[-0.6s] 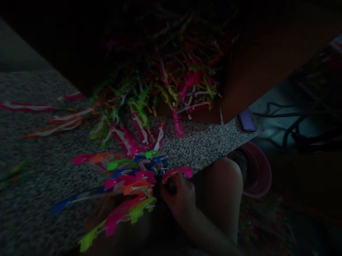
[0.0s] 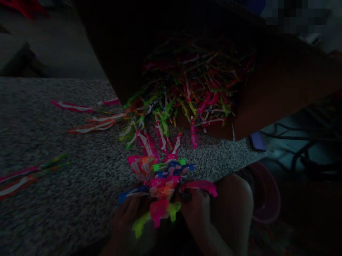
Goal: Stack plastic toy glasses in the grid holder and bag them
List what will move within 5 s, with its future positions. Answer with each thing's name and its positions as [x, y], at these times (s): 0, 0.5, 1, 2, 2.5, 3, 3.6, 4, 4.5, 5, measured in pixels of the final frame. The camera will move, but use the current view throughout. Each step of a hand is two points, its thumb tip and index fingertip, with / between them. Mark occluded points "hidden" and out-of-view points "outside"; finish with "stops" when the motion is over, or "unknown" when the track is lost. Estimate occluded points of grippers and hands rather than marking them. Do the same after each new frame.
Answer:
pink toy glasses piece: [200, 186] [193, 192] [188, 194] [191, 180] stops
orange toy glasses piece: [16, 188] [16, 188] [16, 188] [28, 185] [45, 170] [100, 180] [139, 170] [129, 171] [132, 179] [130, 185]
pink and white toy glasses piece: [194, 135] [194, 135] [194, 135] [194, 135] [188, 137] [200, 145] [194, 155] [193, 152] [193, 150] [176, 239]
right hand: [182, 189]/[180, 192] [177, 191]/[176, 191] [182, 192]/[174, 191] [204, 154]/[201, 149] [195, 134]/[189, 132] [195, 156]/[198, 143] [196, 168]/[201, 161] [199, 170]/[199, 169] [197, 172]/[199, 164] outside

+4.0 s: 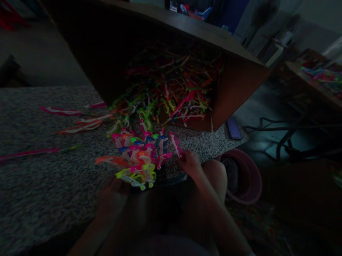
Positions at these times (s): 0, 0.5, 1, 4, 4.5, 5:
pink and white toy glasses piece: [176, 145] [173, 143] [156, 216] hidden hidden hidden
green toy glasses piece: hidden hidden hidden hidden [137, 92] [184, 152]
left hand: [127, 180]/[129, 179] [127, 180]/[130, 178] [150, 245]/[152, 222] [144, 112]/[144, 111] [112, 74]/[113, 71] [127, 181]/[125, 168]
right hand: [179, 160]/[180, 159] [175, 159]/[178, 153] [180, 233]/[176, 227] [197, 190]/[169, 184] [159, 108]/[156, 101] [166, 166]/[166, 165]

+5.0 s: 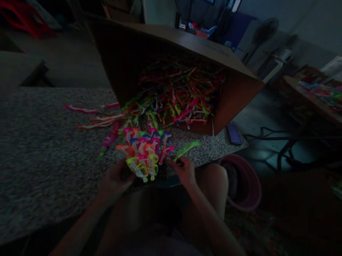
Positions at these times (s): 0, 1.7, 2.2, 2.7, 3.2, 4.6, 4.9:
pink toy glasses piece: [167, 152] [155, 152] [156, 151] hidden hidden hidden hidden
green toy glasses piece: [186, 149] [162, 147] [162, 147] [162, 147] [162, 147] hidden hidden
right hand: [170, 162]/[170, 162] [157, 165]/[154, 158] [159, 162]/[153, 164] [166, 167]/[158, 164] [151, 131]/[155, 124] [187, 176]/[188, 167] [186, 175]/[191, 166]

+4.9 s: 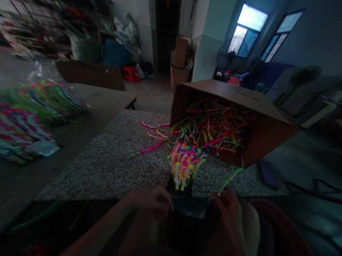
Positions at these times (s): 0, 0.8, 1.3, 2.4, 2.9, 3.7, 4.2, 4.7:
green toy glasses piece: [230, 178] [215, 161] [217, 175] [201, 164] stops
pink and white toy glasses piece: hidden [165, 155] [149, 161] [174, 160] hidden hidden hidden hidden
green toy glasses piece: hidden [170, 150] [170, 150] [170, 150] [170, 150] [152, 152] [151, 160] [173, 163]
pink toy glasses piece: hidden hidden hidden hidden hidden [215, 140] [218, 166] [217, 174]
left hand: [169, 201]/[171, 204] [147, 154]/[153, 154] [166, 179]/[164, 177] [174, 179]/[175, 179] [163, 172]/[166, 169] [165, 163]/[165, 163] [160, 177]/[158, 175] [172, 178]/[173, 174]
right hand: [215, 194]/[219, 188] [205, 178]/[209, 176] [201, 187]/[205, 187] [190, 183]/[191, 182] [201, 183]/[201, 181] [205, 149]/[205, 150] [213, 185]/[211, 181] [199, 182]/[201, 181]

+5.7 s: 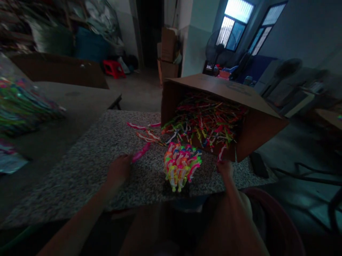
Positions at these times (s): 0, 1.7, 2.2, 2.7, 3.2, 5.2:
pink glasses piece with green tip: [141, 153] [154, 199] [154, 175] [169, 169] [168, 165] hidden
pink and white toy glasses piece: [222, 151] [191, 176] [196, 172] [194, 173] [193, 171] hidden
blue and white toy glasses piece: hidden [173, 136] [173, 136] [173, 136] [173, 136] [148, 148]
left hand: [129, 159]/[133, 157] [169, 187]/[173, 183] [168, 185]/[165, 184] [169, 186]/[172, 182] unknown
right hand: [217, 161]/[219, 163] [186, 187]/[186, 186] [186, 187]/[188, 187] [186, 187]/[187, 186] [204, 169]/[204, 169] [210, 179]/[214, 177]

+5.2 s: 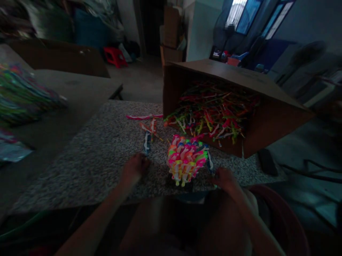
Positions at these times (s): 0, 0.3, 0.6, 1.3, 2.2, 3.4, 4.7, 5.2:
blue and white toy glasses piece: [147, 143] [142, 144] [142, 163] [164, 161] [161, 152] stops
blue and white toy glasses piece: [209, 161] [214, 160] [215, 174] [205, 170] [194, 165] stops
orange and white toy glasses piece: [147, 129] [147, 129] [147, 129] [147, 129] [147, 129] [129, 133] [165, 170] [159, 197]
orange and white toy glasses piece: [153, 127] [153, 127] [153, 127] [153, 127] [153, 127] [214, 139] [192, 182] [200, 200]
left hand: [147, 161]/[143, 158] [142, 169]/[139, 166] [164, 180]/[160, 178] [169, 178]/[165, 180] [157, 165]/[160, 162] [146, 152]/[148, 149] [166, 178]/[169, 175] unknown
right hand: [212, 176]/[216, 174] [207, 180]/[209, 181] [193, 182]/[197, 183] [191, 182]/[194, 183] [189, 181]/[189, 176] [205, 158]/[208, 155] [183, 183]/[184, 182] unknown

